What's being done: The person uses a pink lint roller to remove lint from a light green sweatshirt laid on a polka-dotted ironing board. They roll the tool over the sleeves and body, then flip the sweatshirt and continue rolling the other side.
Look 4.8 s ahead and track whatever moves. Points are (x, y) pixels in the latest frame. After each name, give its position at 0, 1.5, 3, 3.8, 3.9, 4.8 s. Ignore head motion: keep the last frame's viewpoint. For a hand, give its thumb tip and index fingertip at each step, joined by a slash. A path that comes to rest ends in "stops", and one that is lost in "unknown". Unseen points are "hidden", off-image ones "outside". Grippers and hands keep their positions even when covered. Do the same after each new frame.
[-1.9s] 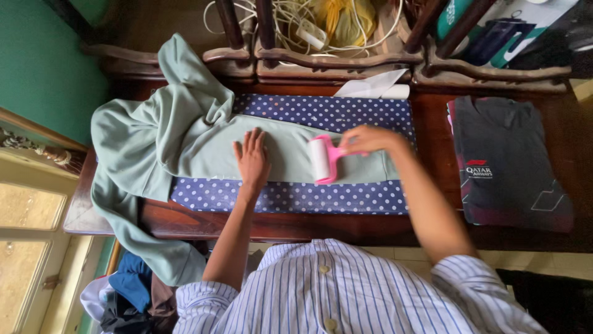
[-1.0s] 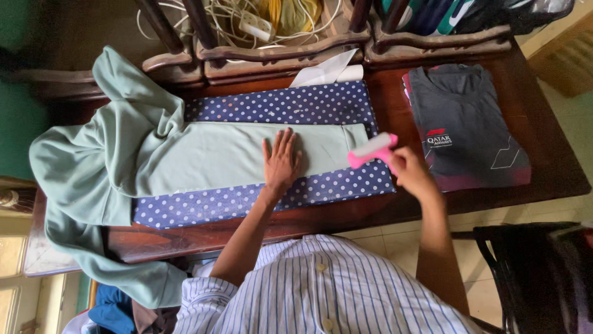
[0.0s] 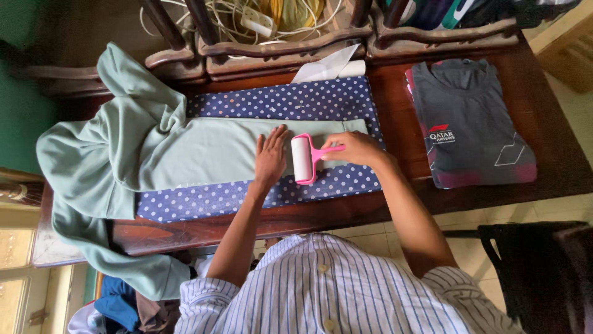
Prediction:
pink lint roller: (311, 157) (324, 88) stops
light green hooded sweatshirt: (148, 153) (154, 184) (196, 180) (210, 173) (208, 173) (177, 172)
left hand: (284, 145)/(286, 130) (154, 197)/(143, 182) (188, 150)/(156, 122) (159, 160)/(137, 140) (157, 154)/(150, 145) (80, 174)/(78, 176)
right hand: (329, 157)/(329, 152) (223, 182)/(215, 157) (284, 181)/(275, 176) (283, 141)/(284, 123) (265, 141)/(270, 124) (168, 95)/(167, 91)

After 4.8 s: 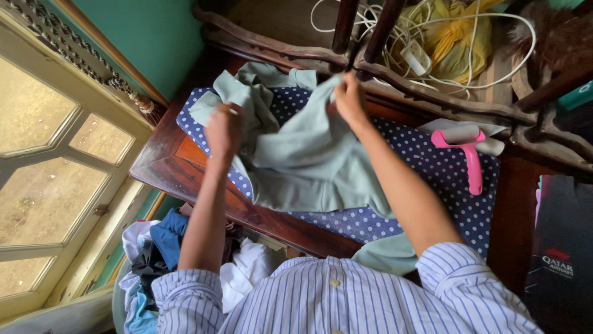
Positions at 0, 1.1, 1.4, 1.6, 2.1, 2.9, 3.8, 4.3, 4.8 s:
pink lint roller: (465, 146) (465, 146) (465, 146) (465, 146) (465, 146) (465, 146) (476, 144) (373, 157) (359, 167)
light green hooded sweatshirt: (301, 148) (291, 132) (288, 132) (287, 127) (303, 122) (305, 131) (315, 138) (292, 133) (285, 125)
left hand: (236, 109)/(232, 109) (251, 147)/(260, 134) (314, 130)/(311, 117) (317, 133)/(310, 113) (299, 163)/(300, 139) (323, 182)/(328, 181) (342, 185)/(345, 170) (246, 162)/(237, 150) (247, 164)/(252, 150)
right hand: (336, 79)/(337, 75) (377, 203)/(392, 186) (422, 198)/(417, 192) (448, 173)/(459, 160) (458, 222)/(443, 217) (501, 211)/(507, 214) (467, 162)/(484, 148) (385, 167)/(386, 159) (322, 115)/(326, 122)

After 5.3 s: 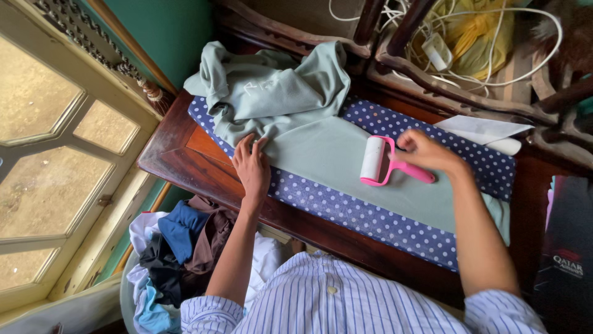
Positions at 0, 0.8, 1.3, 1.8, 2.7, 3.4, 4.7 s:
pink lint roller: (385, 162) (375, 143) (340, 121) (369, 160) (307, 155) (435, 213) (401, 160)
left hand: (260, 154)/(263, 137) (257, 151)/(258, 138) (255, 153)/(258, 139) (254, 145)/(249, 138) (248, 149)/(249, 140) (302, 163)/(312, 154) (333, 162)/(333, 146)
right hand: (396, 159)/(401, 147) (388, 148)/(389, 143) (348, 129)/(354, 122) (382, 162)/(380, 154) (319, 159)/(321, 152) (440, 216)/(437, 210) (399, 160)/(402, 151)

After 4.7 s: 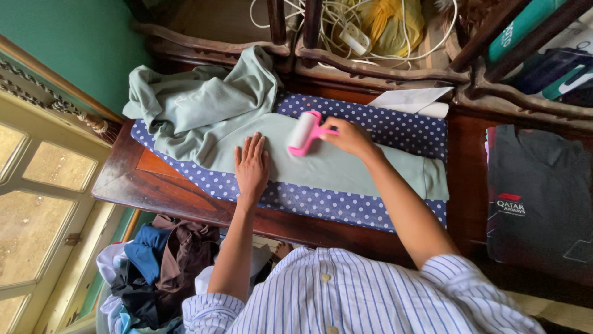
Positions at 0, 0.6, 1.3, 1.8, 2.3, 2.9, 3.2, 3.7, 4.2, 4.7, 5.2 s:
pink lint roller: (310, 133) (395, 151) (387, 174) (413, 183) (404, 158) (423, 176) (395, 146) (422, 118) (427, 118) stops
light green hooded sweatshirt: (232, 121) (232, 121) (232, 121) (232, 121) (240, 118) (242, 116) (242, 116) (246, 121) (242, 122) (243, 118) (225, 169)
left hand: (265, 152)/(261, 137) (269, 151)/(265, 136) (305, 153)/(300, 136) (326, 165)/(308, 151) (280, 146)/(278, 147) (326, 163)/(319, 141) (325, 163)/(318, 142) (325, 182)/(327, 169) (305, 187)/(320, 142) (262, 130)/(265, 123) (190, 181)/(191, 176)
right hand: (321, 137)/(323, 128) (414, 154)/(407, 149) (400, 175)/(397, 169) (426, 186)/(424, 178) (420, 164)/(417, 159) (437, 177)/(435, 174) (415, 155)/(412, 152) (422, 134)/(428, 124) (413, 149)/(409, 144) (455, 152)/(450, 149) (396, 152)/(394, 151)

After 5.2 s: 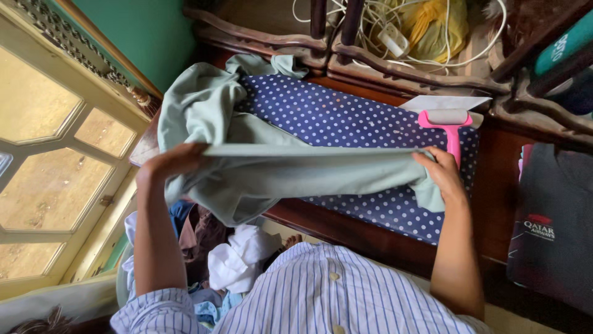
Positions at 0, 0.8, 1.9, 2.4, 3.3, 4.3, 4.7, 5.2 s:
pink lint roller: (448, 125) (448, 125) (402, 107) (334, 109) (292, 97) (304, 135) (300, 149) (339, 158)
light green hooded sweatshirt: (241, 153) (259, 123) (262, 136) (264, 129) (245, 122) stops
left hand: (208, 160)/(209, 156) (314, 133)/(309, 113) (246, 104)/(235, 101) (267, 82)/(258, 61) (279, 171)/(279, 150) (248, 145)/(247, 128) (247, 147)/(246, 128) (262, 143)/(256, 127)
right hand: (416, 156)/(414, 155) (441, 177)/(460, 167) (413, 133)/(423, 125) (352, 129)/(358, 117) (315, 109)/(313, 98) (330, 144)/(326, 135) (325, 158)/(323, 147) (365, 167)/(364, 157)

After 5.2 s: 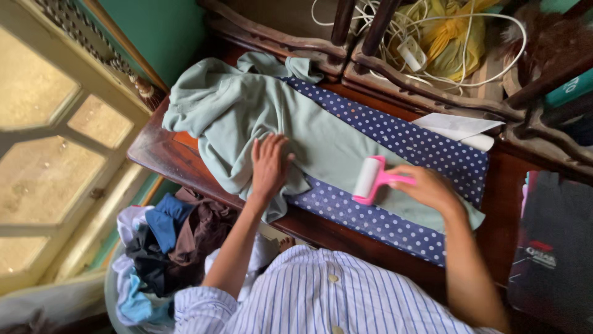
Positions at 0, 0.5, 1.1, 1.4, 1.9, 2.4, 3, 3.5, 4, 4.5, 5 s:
pink lint roller: (376, 179) (303, 113) (409, 165) (367, 143) (448, 203) (387, 193) (469, 197) (469, 201) (427, 172) (463, 197) (470, 191)
left hand: (290, 155)/(284, 138) (289, 155)/(284, 143) (292, 158)/(287, 145) (314, 164)/(318, 153) (351, 166)/(345, 143) (346, 162)/(343, 143) (390, 210)/(393, 185) (372, 146)/(370, 136) (346, 135)/(350, 116) (360, 185)/(373, 145) (368, 184)/(370, 144)
right hand: (394, 186)/(392, 176) (314, 122)/(318, 113) (425, 174)/(420, 164) (379, 151)/(380, 142) (470, 217)/(464, 205) (406, 203)/(399, 192) (488, 214)/(484, 201) (490, 204)/(485, 201) (447, 178)/(441, 173) (483, 197)/(477, 193) (490, 192)/(485, 189)

